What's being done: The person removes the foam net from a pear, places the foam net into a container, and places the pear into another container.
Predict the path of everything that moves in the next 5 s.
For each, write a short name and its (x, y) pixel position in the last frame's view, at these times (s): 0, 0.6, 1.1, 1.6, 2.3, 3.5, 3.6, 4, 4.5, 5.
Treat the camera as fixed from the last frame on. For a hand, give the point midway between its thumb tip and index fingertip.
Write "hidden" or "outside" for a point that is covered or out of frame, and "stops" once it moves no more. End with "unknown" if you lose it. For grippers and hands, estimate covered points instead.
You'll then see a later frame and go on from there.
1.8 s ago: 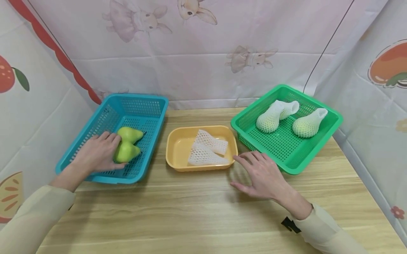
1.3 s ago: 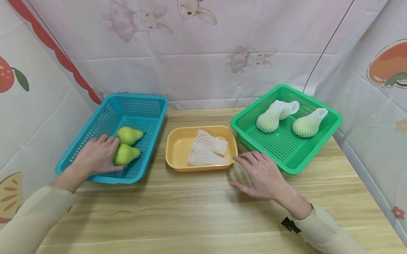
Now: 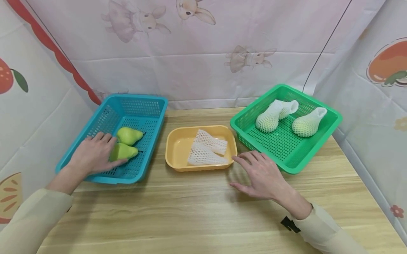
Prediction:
left hand: (118, 151) (123, 148) (139, 147) (157, 152) (175, 164) unknown
right hand: (229, 170) (234, 168) (241, 163) (249, 161) (262, 151) (276, 126) (275, 124) stops

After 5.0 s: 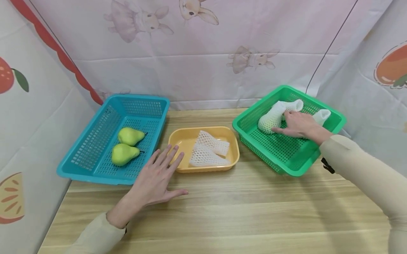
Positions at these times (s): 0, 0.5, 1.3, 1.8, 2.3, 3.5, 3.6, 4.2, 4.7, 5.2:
white foam net: (272, 118) (272, 118) (272, 118) (264, 116) (263, 116) (261, 115) (261, 115) (262, 114) (264, 113) (264, 111)
right hand: (275, 125) (271, 123) (265, 123) (263, 123) (264, 124) (261, 121) (261, 122) (264, 122) (270, 121) (271, 119)

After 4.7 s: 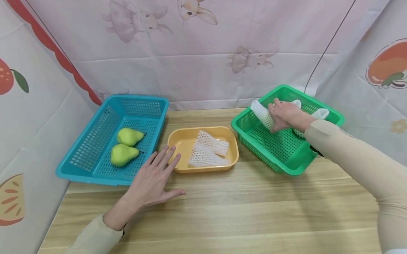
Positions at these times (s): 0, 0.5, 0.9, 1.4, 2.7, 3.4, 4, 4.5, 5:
green pear: (267, 119) (267, 117) (267, 116) (269, 111) (258, 139) (245, 167) (235, 186) (233, 193) (233, 193)
white foam net: (263, 114) (262, 113) (262, 111) (264, 107) (256, 134) (242, 164) (233, 183) (230, 191) (230, 191)
right hand: (268, 121) (270, 119) (269, 117) (269, 113) (257, 138) (242, 166) (230, 183) (228, 191) (229, 191)

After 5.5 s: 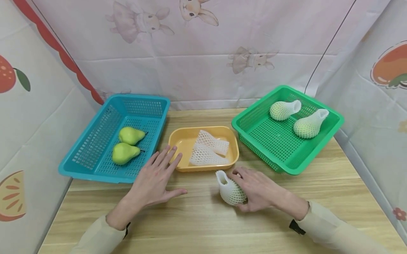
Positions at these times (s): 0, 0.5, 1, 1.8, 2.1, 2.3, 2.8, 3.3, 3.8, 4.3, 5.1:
green pear: (233, 192) (233, 192) (234, 189) (226, 179) (222, 176) (221, 176) (217, 175) (217, 175) (217, 176) (215, 176) (208, 172)
white foam net: (230, 189) (231, 189) (231, 186) (225, 177) (222, 175) (221, 174) (217, 175) (217, 175) (218, 176) (218, 177) (217, 173)
left hand: (182, 171) (182, 171) (183, 173) (195, 176) (201, 177) (205, 177) (211, 176) (213, 175) (214, 175) (212, 176) (204, 173)
right hand: (229, 189) (230, 189) (230, 186) (225, 178) (222, 175) (220, 174) (217, 174) (218, 175) (219, 177) (219, 177) (226, 174)

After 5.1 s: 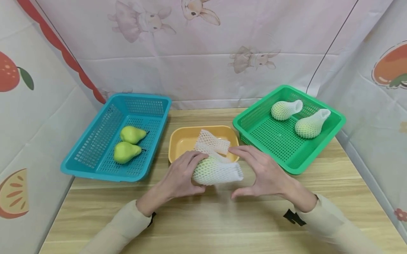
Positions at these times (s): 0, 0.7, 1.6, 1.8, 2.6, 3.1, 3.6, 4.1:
green pear: (209, 171) (212, 172) (218, 174) (218, 174) (221, 173) (223, 176) (222, 179) (219, 179)
white foam net: (218, 172) (218, 174) (220, 175) (221, 175) (224, 174) (226, 177) (225, 181) (225, 181)
left hand: (204, 172) (207, 172) (215, 174) (215, 173) (207, 176) (198, 172) (206, 176) (210, 177)
right hand: (227, 174) (214, 172) (212, 171) (213, 172) (218, 172) (221, 176) (219, 178) (218, 178)

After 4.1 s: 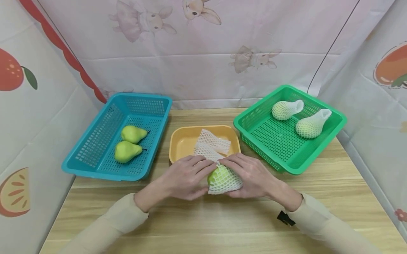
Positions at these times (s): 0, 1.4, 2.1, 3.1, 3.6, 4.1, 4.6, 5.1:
green pear: (220, 179) (213, 176) (206, 174) (183, 169) (175, 166) (171, 165) stops
white foam net: (225, 181) (224, 178) (225, 176) (231, 168) (227, 154) (223, 142) (216, 138) (215, 139)
left hand: (210, 177) (210, 176) (201, 175) (175, 170) (168, 168) (163, 165) stops
right hand: (219, 177) (220, 176) (223, 176) (227, 166) (224, 155) (219, 142) (213, 139) (215, 137)

